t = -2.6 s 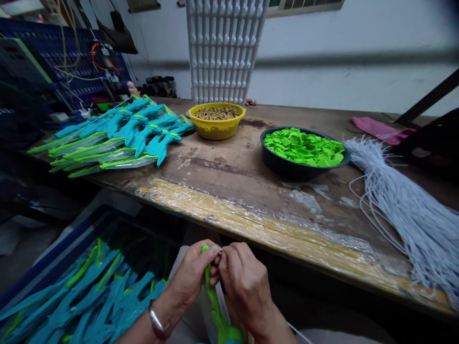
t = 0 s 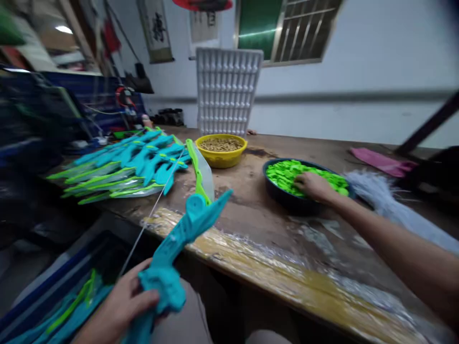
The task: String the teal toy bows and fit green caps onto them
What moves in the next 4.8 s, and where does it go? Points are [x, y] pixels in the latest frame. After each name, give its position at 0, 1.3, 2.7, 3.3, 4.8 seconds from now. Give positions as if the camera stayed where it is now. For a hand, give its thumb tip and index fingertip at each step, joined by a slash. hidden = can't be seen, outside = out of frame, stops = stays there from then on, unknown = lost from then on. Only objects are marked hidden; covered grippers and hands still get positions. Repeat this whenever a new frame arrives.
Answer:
teal and green toy bow: [164, 282] [239, 289] hidden [193, 222] [196, 314]
white bow string: [149, 218] [133, 231] hidden [236, 229] outside
green plastic cap: hidden hidden hidden [296, 168] [209, 297]
left hand: [162, 287]/[164, 270] [262, 304]/[240, 247] unknown
right hand: [286, 178]/[287, 178] [288, 314]/[270, 328] [291, 182]/[295, 178] [292, 159]/[291, 162] [219, 314]/[220, 318]

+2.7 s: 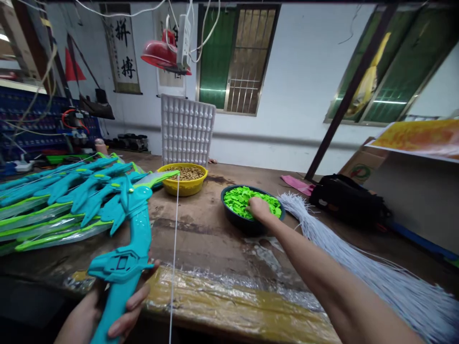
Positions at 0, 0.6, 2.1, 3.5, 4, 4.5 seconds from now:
teal and green toy bow: hidden [148, 261] outside hidden outside outside
white bow string: hidden [195, 261] outside hidden [231, 319] [216, 326]
green plastic cap: hidden [248, 193] outside outside outside outside
right hand: [247, 205]/[250, 202] [244, 186]/[244, 188] outside outside outside outside

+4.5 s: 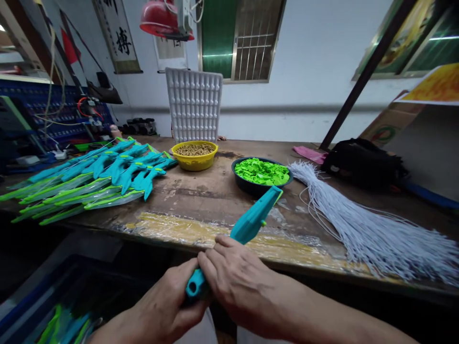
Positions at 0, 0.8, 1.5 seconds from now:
teal and green toy bow: [201, 279] [217, 283] [215, 281]
white bow string: [232, 239] [220, 250] hidden
green plastic cap: [214, 270] [224, 278] [216, 269]
left hand: [208, 293]/[210, 286] [173, 305]/[186, 290] [170, 297]/[178, 318]
right hand: [215, 280]/[205, 273] [240, 292]/[227, 278] [230, 280]/[224, 261]

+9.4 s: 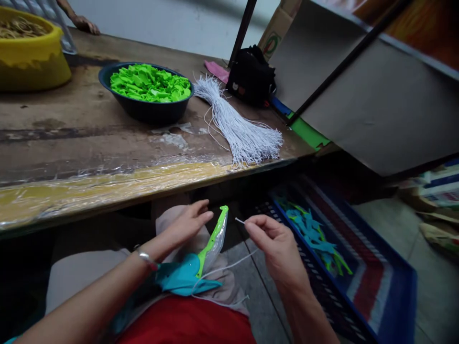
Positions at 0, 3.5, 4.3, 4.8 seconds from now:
teal and green toy bow: [169, 279] outside outside outside
white bow string: [233, 263] outside hidden hidden
left hand: [215, 212]/[212, 204] outside unknown

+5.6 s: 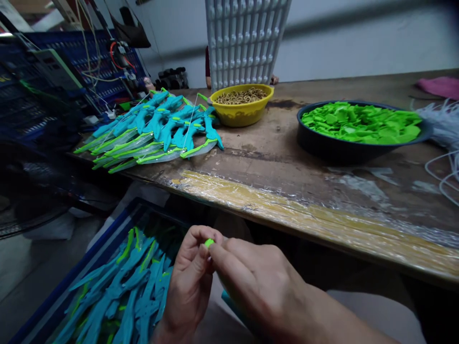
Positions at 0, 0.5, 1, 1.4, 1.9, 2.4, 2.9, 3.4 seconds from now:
teal and green toy bow: [226, 296] [244, 303] [237, 306] [241, 308] [235, 307] stops
white bow string: hidden hidden [223, 239] [247, 255] [288, 282] [349, 323] [339, 318] [334, 315]
left hand: [210, 245]/[211, 241] [220, 233]/[224, 236] [224, 240]/[223, 242] [222, 245]/[226, 248] [222, 241]/[227, 255] [224, 239]/[227, 253] [227, 243]/[224, 250] [229, 245]/[225, 253]
right hand: [224, 265]/[212, 265] [230, 221]/[220, 238] [226, 250]/[219, 257] [220, 245]/[235, 248] [223, 248]/[229, 260] [230, 243]/[230, 253] [229, 242]/[233, 249] [236, 242]/[232, 252]

